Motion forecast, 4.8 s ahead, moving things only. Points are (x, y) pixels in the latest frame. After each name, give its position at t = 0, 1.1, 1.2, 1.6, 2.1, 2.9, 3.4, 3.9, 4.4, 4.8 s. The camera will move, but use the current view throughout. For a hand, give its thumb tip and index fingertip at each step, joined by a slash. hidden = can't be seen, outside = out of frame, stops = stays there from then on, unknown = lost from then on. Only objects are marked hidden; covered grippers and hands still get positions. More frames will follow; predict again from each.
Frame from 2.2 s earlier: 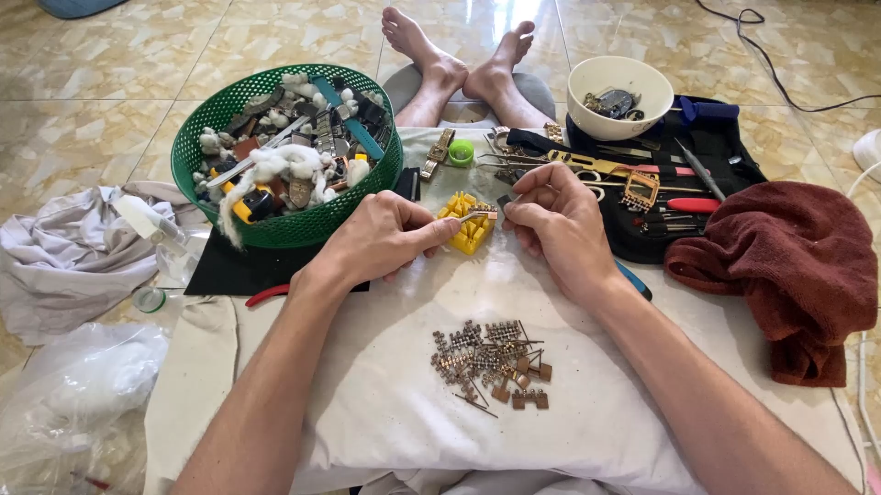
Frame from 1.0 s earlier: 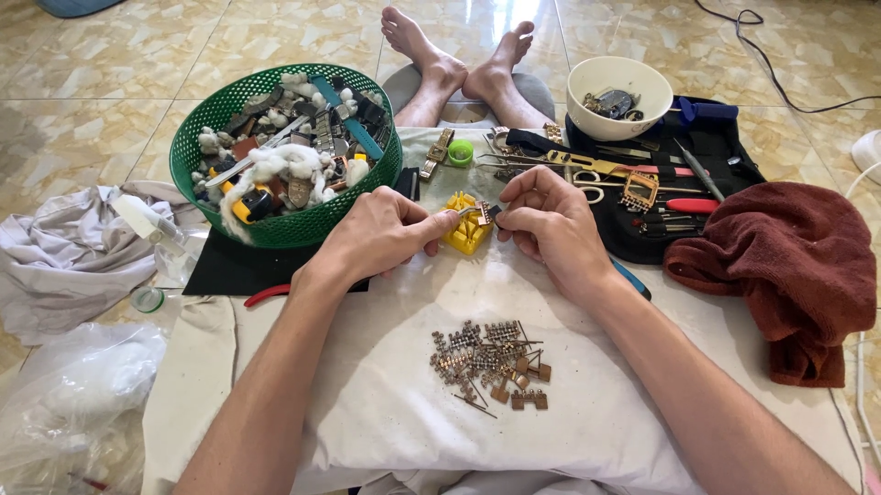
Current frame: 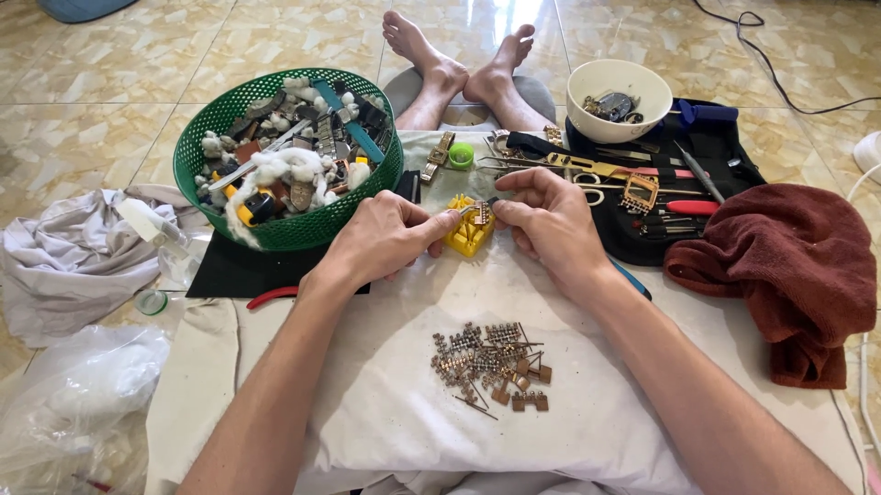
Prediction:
small dark sandpaper piece: (493, 203) (492, 195) (492, 195) (488, 198) (489, 196) (488, 199) (490, 201) (477, 221) (469, 225) (474, 228)
right hand: (500, 208)/(500, 186) (501, 198)/(491, 182) (501, 199)/(491, 182) (499, 202)/(487, 185) (499, 198)/(489, 182) (500, 200)/(492, 182) (505, 202)/(509, 185) (489, 223)/(498, 204) (480, 228)/(500, 205) (486, 227)/(500, 216)

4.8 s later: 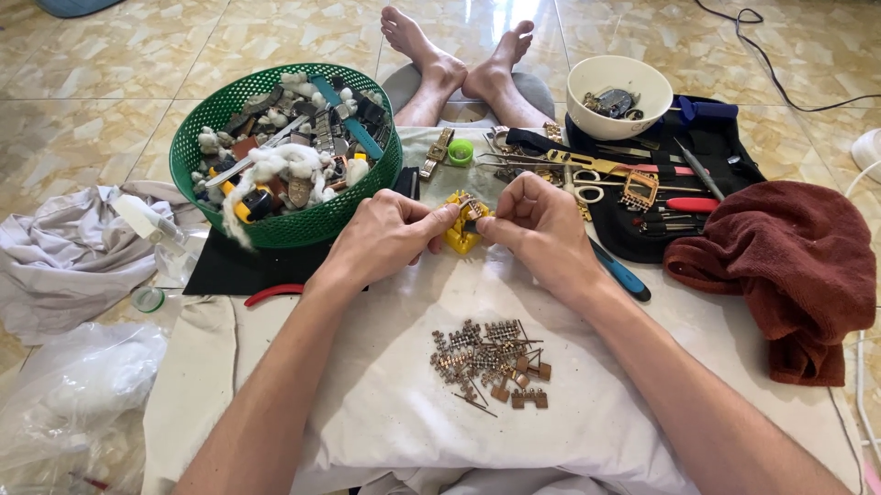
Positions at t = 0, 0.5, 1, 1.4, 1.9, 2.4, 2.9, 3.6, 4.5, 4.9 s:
small dark sandpaper piece: (471, 226) (488, 217) (481, 220) (483, 217) (480, 216) (489, 219) (490, 219) (487, 217) stops
right hand: (484, 224)/(497, 214) (503, 218)/(502, 203) (492, 223)/(488, 210) (494, 217)/(495, 203) (488, 219)/(482, 205) (498, 217)/(492, 208) (501, 212)/(495, 204) (499, 212)/(493, 204) (493, 211)/(484, 202) (490, 208)/(485, 198)

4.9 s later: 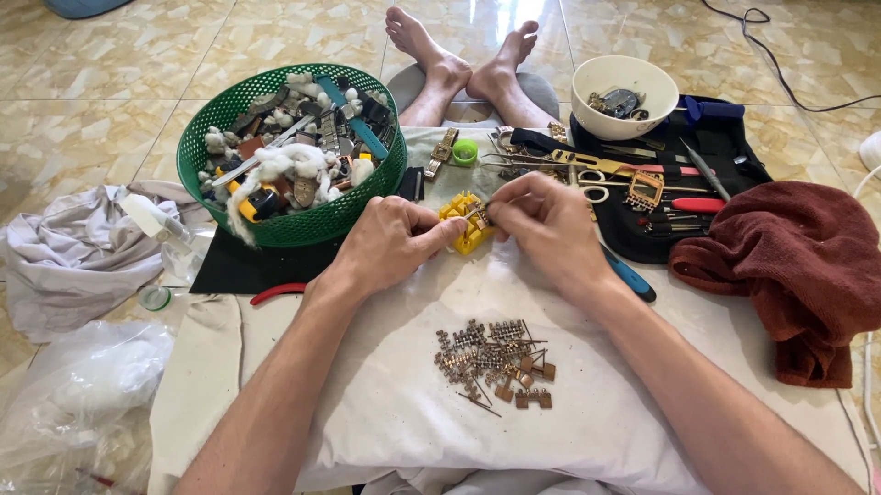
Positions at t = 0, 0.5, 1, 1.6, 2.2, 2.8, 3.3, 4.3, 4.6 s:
gold watch band link: (480, 217) (478, 217) (476, 213) (474, 214) (473, 214) (471, 213) (471, 215) (467, 203) (464, 208)
curved metal tweezers: (469, 217) (467, 216) (466, 216) (465, 216) (465, 215) (463, 215) (462, 217) (457, 205) (449, 201)
left hand: (457, 220)/(438, 263) (453, 222)/(436, 264) (452, 225)/(430, 267) (454, 227)/(428, 265) (454, 225)/(435, 265) (452, 226)/(432, 265) (451, 225)/(444, 257) (451, 213)/(423, 256) (446, 207)/(421, 245)
right hand: (494, 208)/(489, 198) (495, 215)/(490, 207) (492, 221)/(487, 211) (491, 223)/(486, 214) (491, 219)/(484, 214) (490, 216)/(482, 211) (491, 221)/(484, 216) (503, 231)/(504, 220) (505, 229)/(504, 222)

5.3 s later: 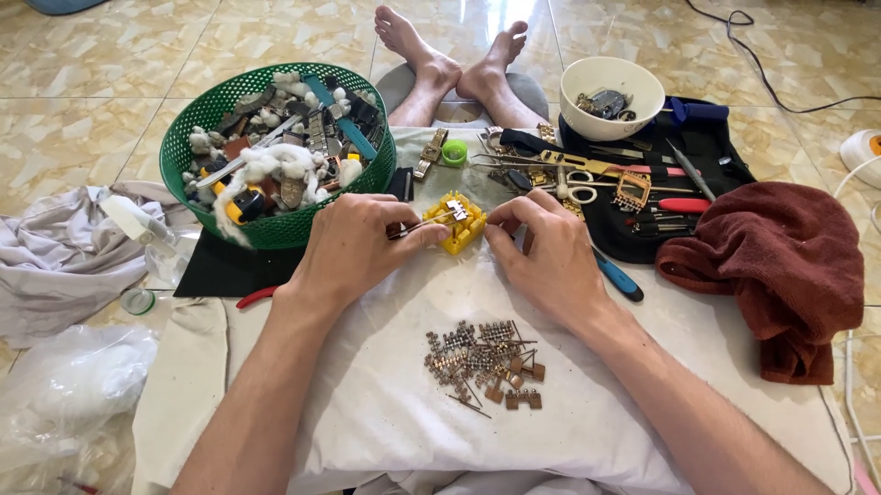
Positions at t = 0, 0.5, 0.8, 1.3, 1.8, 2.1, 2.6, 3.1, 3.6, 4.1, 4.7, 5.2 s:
yellow plastic watch band holder: (454, 224) (454, 224) (454, 224) (454, 224) (455, 199) (452, 197) (452, 197) (452, 197) (443, 186) stops
gold watch band link: (456, 209) (456, 209) (454, 209) (453, 208) (445, 179) stops
small dark sandpaper piece: hidden hidden hidden (503, 232) (496, 233) (492, 234) (492, 234) (492, 234) (492, 234) (518, 223) hidden hidden
curved metal tweezers: (418, 227) (439, 232) (442, 221) (433, 217) (416, 177) (419, 203) (424, 240) (427, 250) (430, 260) (434, 270) stops
blue and black toothbrush: (610, 268) (610, 268) (610, 268) (610, 268) (610, 268) (610, 268) (610, 268) (610, 268) (563, 207) (562, 227) (559, 232) (516, 230)
left hand: (443, 226)/(415, 239) (438, 218)/(415, 248) (437, 213)/(412, 251) (424, 206)/(402, 249) (423, 183)/(407, 216) (444, 220)/(414, 236) (432, 249)/(417, 244) (455, 219)/(448, 156) (438, 194)/(445, 149) (522, 231)/(513, 220) (434, 232)/(422, 226) (424, 220)/(411, 229)
right hand: (492, 231)/(491, 226) (491, 232)/(491, 227) (492, 231)/(491, 226) (486, 230)/(493, 211) (455, 226)/(485, 194) (487, 206)/(497, 206) (503, 206)/(520, 211) (517, 223)/(528, 213) (556, 214)/(564, 202) (559, 233)/(565, 221) (569, 244)/(557, 231) (529, 242)/(519, 233)

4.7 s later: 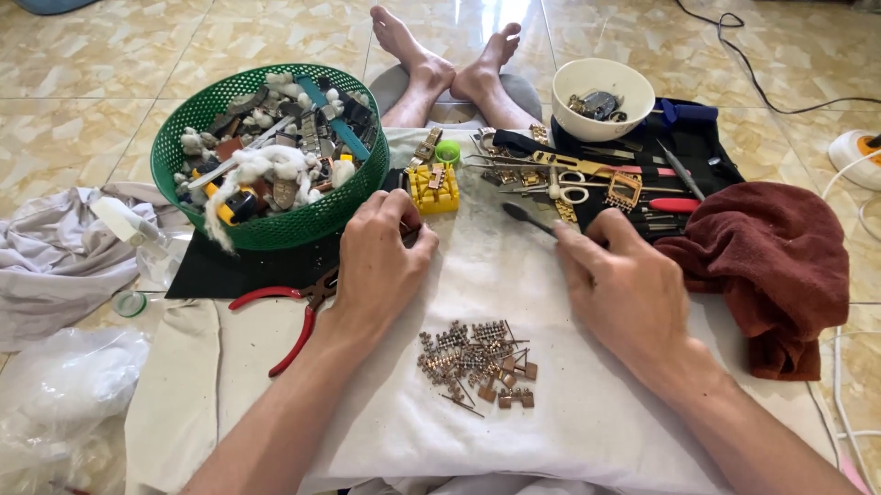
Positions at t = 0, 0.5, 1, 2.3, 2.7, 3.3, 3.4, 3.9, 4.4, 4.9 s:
blue and black toothbrush: (553, 232) (512, 230) (492, 245) (545, 232) (510, 216) (510, 216) (510, 216) hidden hidden hidden
dark metal tweezers: hidden hidden hidden (514, 163) (509, 159) (495, 146) (491, 145) (488, 151) (483, 153) (481, 155)
left hand: (430, 232)/(419, 226) (420, 221)/(407, 229) (416, 222)/(406, 225) (454, 217)/(431, 174) (435, 212)/(420, 146) (456, 207)/(421, 146) (457, 208)/(420, 147) (455, 211)/(421, 148) stops
right hand: (565, 244)/(553, 232) (525, 242)/(515, 233) (513, 260)/(497, 250) (536, 211)/(537, 207) (525, 170)/(524, 154) (515, 157)/(514, 146) (507, 154)/(508, 144) (495, 158)/(495, 147) (496, 160)/(494, 152) (491, 160)/(489, 153)

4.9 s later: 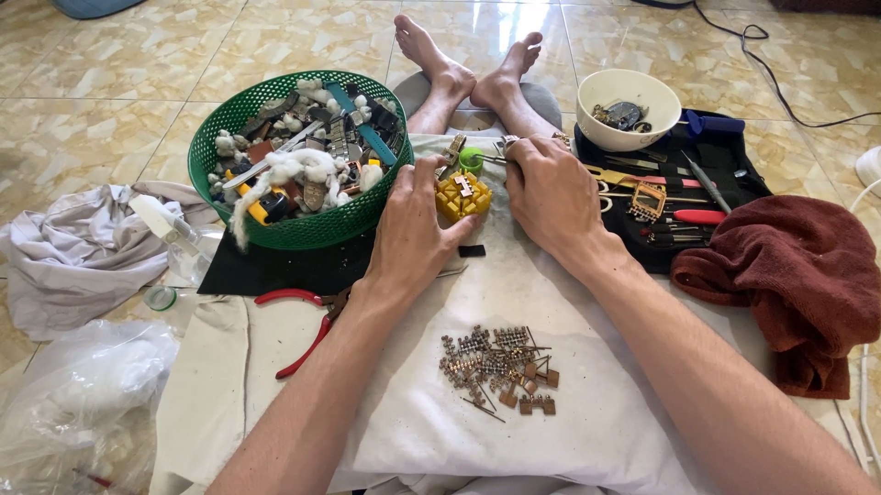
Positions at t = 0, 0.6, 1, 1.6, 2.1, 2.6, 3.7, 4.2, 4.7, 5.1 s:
dark metal tweezers: (501, 161) (503, 163) (502, 159) (507, 157) (506, 175) (512, 178) (516, 178) (506, 158) (510, 167) (514, 169)
right hand: (511, 166)/(509, 158) (512, 170)/(511, 162) (511, 167)/(510, 155) (517, 164)/(513, 154) (515, 182)/(507, 173) (521, 186)/(514, 178) (525, 187)/(518, 179) (516, 163)/(514, 157) (512, 180)/(516, 172) (514, 180)/(521, 163)

